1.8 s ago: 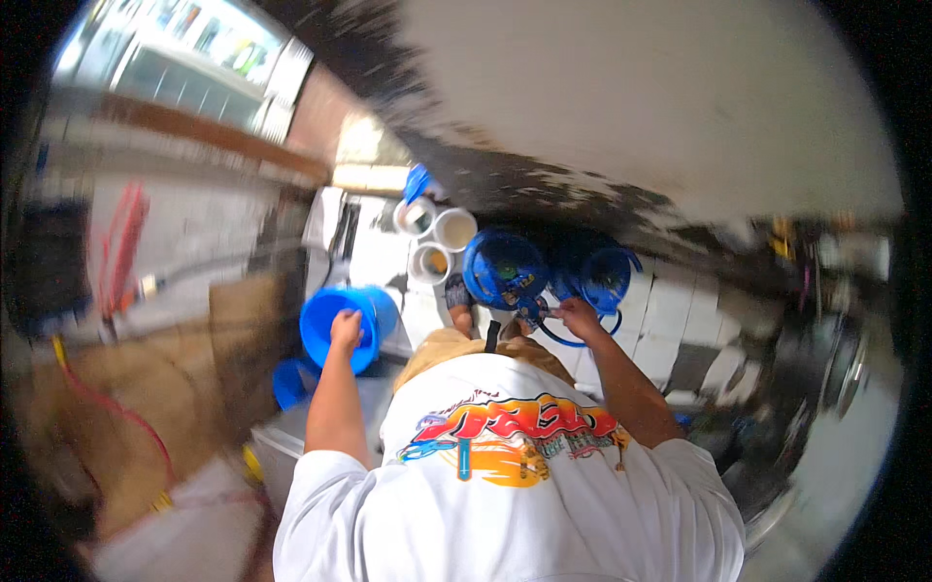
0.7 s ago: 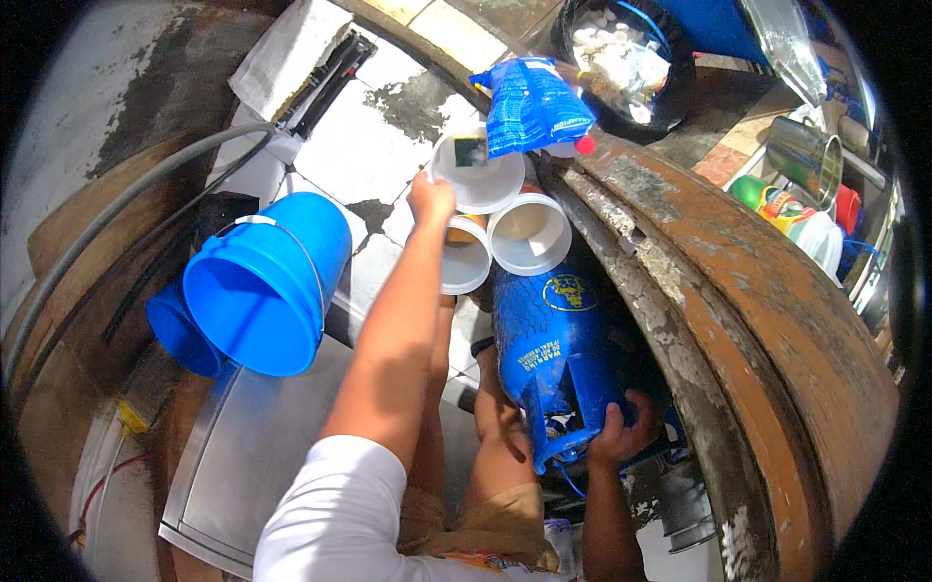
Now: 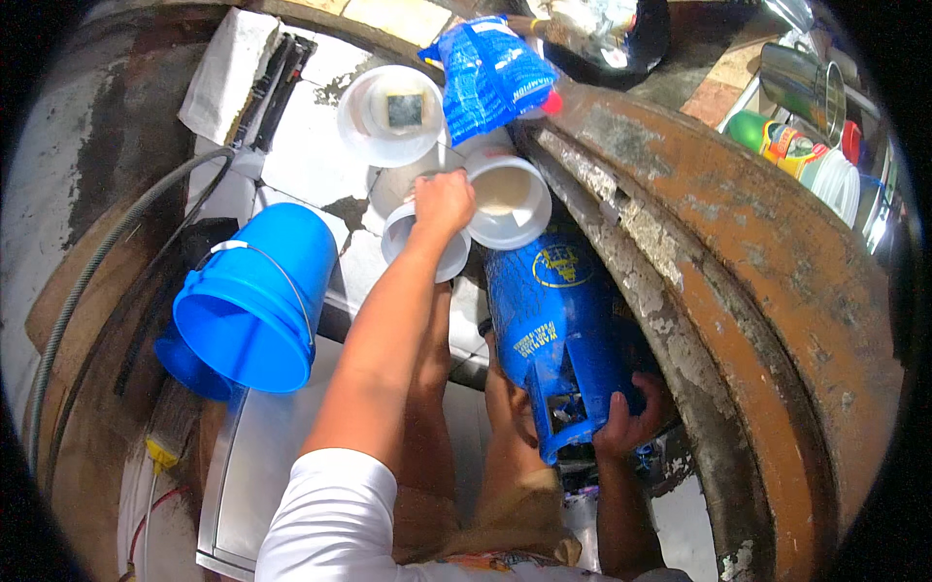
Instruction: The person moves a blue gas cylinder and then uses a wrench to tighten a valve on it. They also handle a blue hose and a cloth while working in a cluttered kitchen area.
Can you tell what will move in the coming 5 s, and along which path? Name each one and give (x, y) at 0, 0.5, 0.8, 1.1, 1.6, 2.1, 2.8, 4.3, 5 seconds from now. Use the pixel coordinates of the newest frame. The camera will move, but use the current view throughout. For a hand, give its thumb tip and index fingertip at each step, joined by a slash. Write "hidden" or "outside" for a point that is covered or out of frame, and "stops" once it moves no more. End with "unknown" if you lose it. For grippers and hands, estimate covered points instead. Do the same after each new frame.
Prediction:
blue gas cylinder with blue regulator: (561, 332) (573, 328) (566, 316) (558, 320) (555, 320) (555, 338) (553, 325) (547, 329) (559, 357)
dark blue gas cylinder: hidden hidden hidden hidden hidden hidden hidden (634, 402) (646, 359)
white plastic tub with beige bottom: (505, 201) (472, 170) stops
grey steel wool scourer: hidden hidden hidden hidden (500, 257) (421, 221) stops
left hand: (468, 189)/(458, 185) (540, 236)/(529, 229) (558, 206)/(553, 195) (536, 206)/(529, 198) (504, 333)/(499, 292) (485, 334)/(492, 328) (496, 349)/(524, 346) (446, 356)/(467, 331) (552, 345)/(549, 332)
right hand: (618, 395)/(636, 379) (619, 399)/(635, 384) (624, 403)/(642, 388) (625, 411)/(643, 390) (627, 389)/(642, 377) (616, 378)/(631, 381) (621, 402)/(626, 371) (664, 411)/(675, 394) (632, 372)/(629, 365)

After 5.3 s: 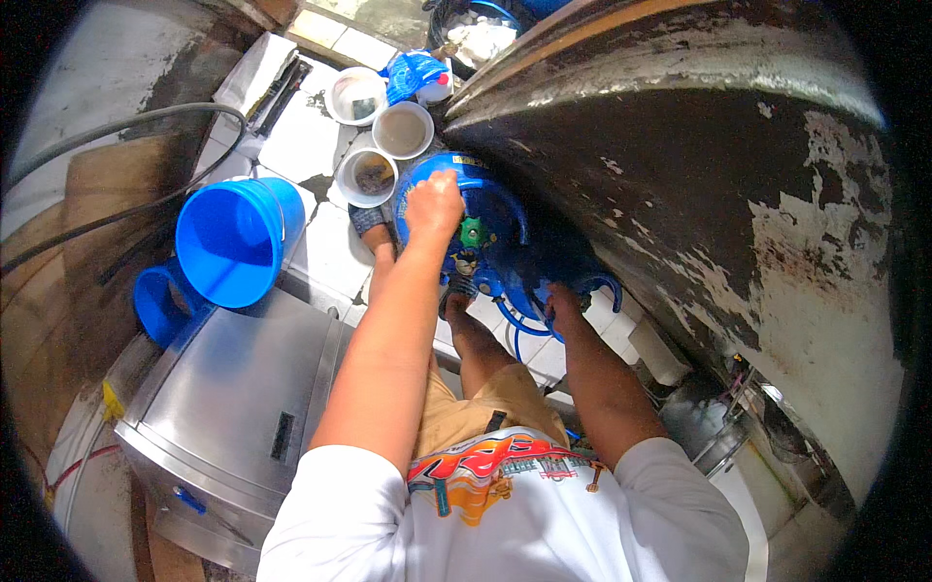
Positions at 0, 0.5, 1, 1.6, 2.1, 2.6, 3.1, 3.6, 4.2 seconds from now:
blue gas cylinder with blue regulator: (466, 215) (470, 217) (494, 245) (494, 245) (494, 245) (494, 245) hidden hidden hidden
left hand: (448, 188)/(448, 183) (455, 189)/(452, 184) (381, 278)/(360, 262) (354, 241)/(357, 231) (494, 317)/(496, 309) (549, 328)/(544, 327) (664, 363)/(654, 353) (652, 378)/(652, 367) (632, 414)/(634, 410)
right hand: (551, 289)/(549, 289) (541, 283)/(539, 286) (570, 370)/(575, 366) (504, 401)/(502, 396) (490, 425)/(484, 424) (554, 433)/(551, 432) (544, 427)/(537, 427) (584, 438)/(578, 434) (590, 415)/(587, 409)

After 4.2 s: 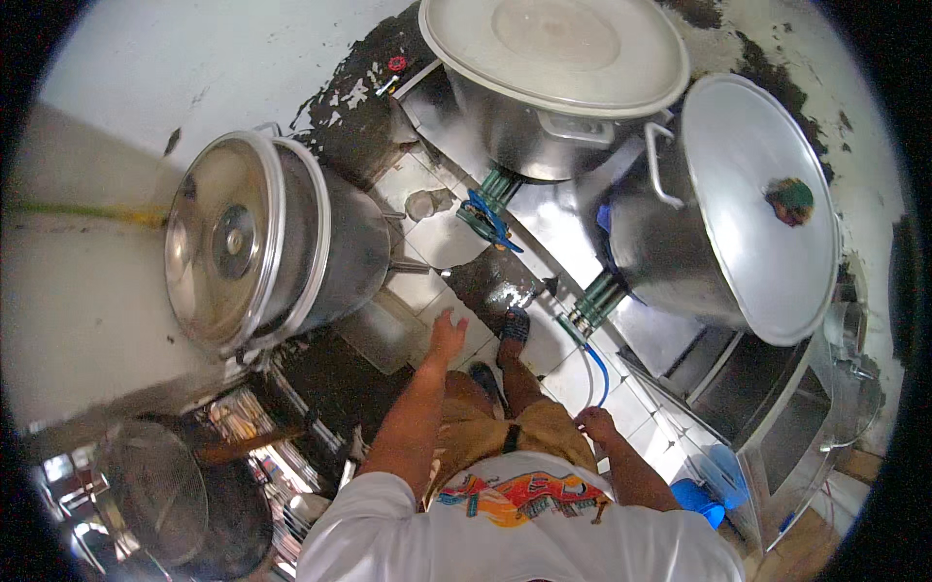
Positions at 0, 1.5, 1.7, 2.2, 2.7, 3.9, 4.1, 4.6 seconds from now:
blue hose with brass regulator: (492, 223) (505, 264) (492, 277) (498, 255) (491, 279) (387, 405) (418, 434) (484, 428)
left hand: (466, 315)/(452, 304) (493, 265)/(488, 274) (468, 249)/(467, 241) (486, 241)/(482, 240) (511, 319)/(505, 312) (428, 458)/(429, 450) (470, 459)/(464, 440) (432, 443)/(431, 425)
right hand: (576, 415)/(576, 417) (533, 277)/(533, 279) (514, 299)/(518, 294) (506, 292)/(504, 292) (523, 301)/(530, 294) (422, 357)/(419, 355) (405, 389)/(403, 383) (427, 515)/(410, 508)

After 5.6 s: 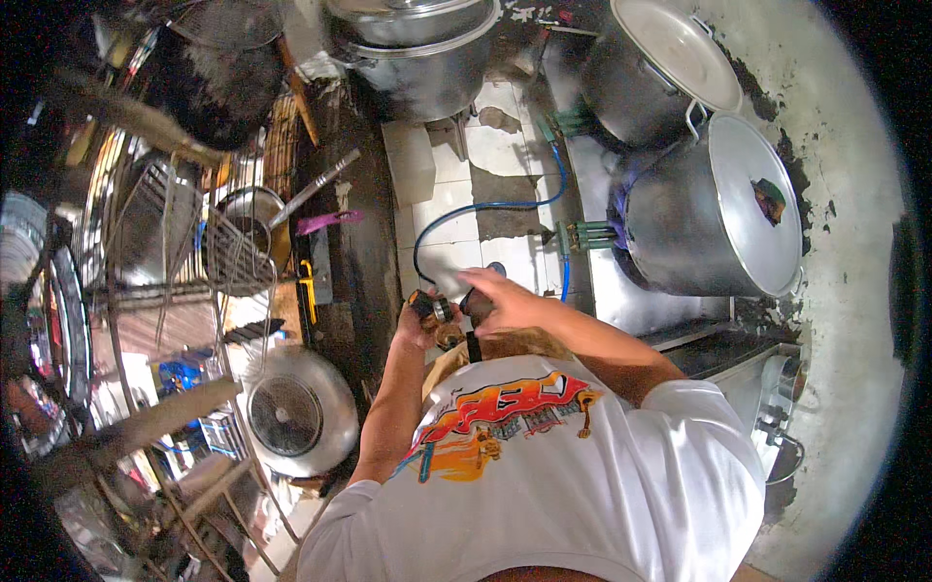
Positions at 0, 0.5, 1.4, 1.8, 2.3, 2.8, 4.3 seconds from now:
blue hose with brass regulator: (425, 262) (409, 284) (436, 449) (471, 455) (474, 426) (467, 417) (477, 416)
left hand: (427, 291)/(441, 294) (400, 350)/(416, 337) (419, 443)/(420, 437) (459, 456)/(462, 457) (462, 427)/(465, 425) (456, 416)/(462, 421) (470, 416)/(474, 417)
right hand: (481, 333)/(461, 274) (437, 369)/(391, 353) (427, 449)/(408, 447) (435, 441)/(433, 436) (436, 428)/(436, 428) (436, 431)/(438, 434) (444, 435)/(448, 437)

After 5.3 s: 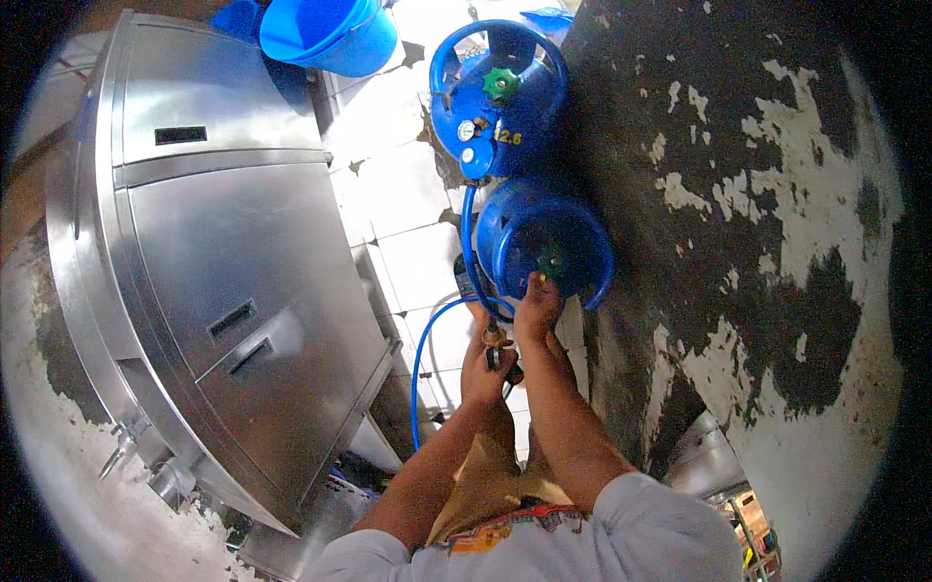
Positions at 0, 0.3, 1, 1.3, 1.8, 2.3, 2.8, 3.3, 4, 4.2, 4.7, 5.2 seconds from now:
blue hose with brass regulator: (495, 349) (486, 349) (480, 342) (482, 344) (475, 344) (484, 344) (487, 346) (481, 343) (528, 326) (530, 320) (531, 310) (534, 307)
yellow valve cap with strap: (542, 278) (543, 280) (538, 284) (538, 277) (549, 288) (547, 288) (542, 276) (535, 318) (667, 387) stops
left hand: (511, 354)/(498, 331) (509, 354)/(501, 343) (499, 347)/(496, 339) (503, 348)/(499, 342) (495, 345)/(495, 338) (503, 355)/(499, 342) (501, 358)/(499, 349) (501, 357)/(500, 350) (548, 348)/(521, 318) (536, 332)/(523, 308) (539, 322)/(528, 303) (542, 322)/(528, 296)
right hand: (530, 273)/(533, 271) (538, 270)/(551, 265) (534, 281)/(538, 281) (535, 278)/(535, 280) (544, 282)/(543, 287) (536, 291)/(534, 298) (547, 270)/(546, 274) (542, 306)/(531, 318) (585, 404)/(570, 397) (588, 345)/(586, 333) (563, 304)/(552, 296) (558, 288)/(546, 280)

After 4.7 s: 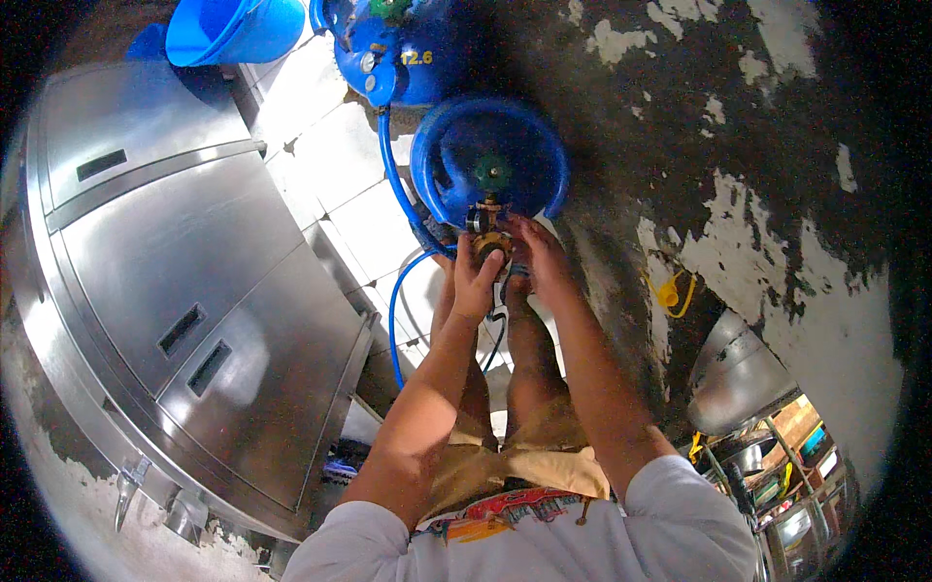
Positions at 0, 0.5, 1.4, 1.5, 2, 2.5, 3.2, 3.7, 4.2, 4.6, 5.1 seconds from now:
right hand: (524, 225)/(511, 221) (514, 208)/(501, 204) (514, 203)/(497, 201) (511, 200)/(491, 199) (524, 205)/(506, 202) (531, 208)/(512, 203) (506, 197)/(480, 196) (506, 202)/(485, 198) (506, 197)/(478, 200) (506, 202)/(485, 203) (520, 214)/(515, 204)

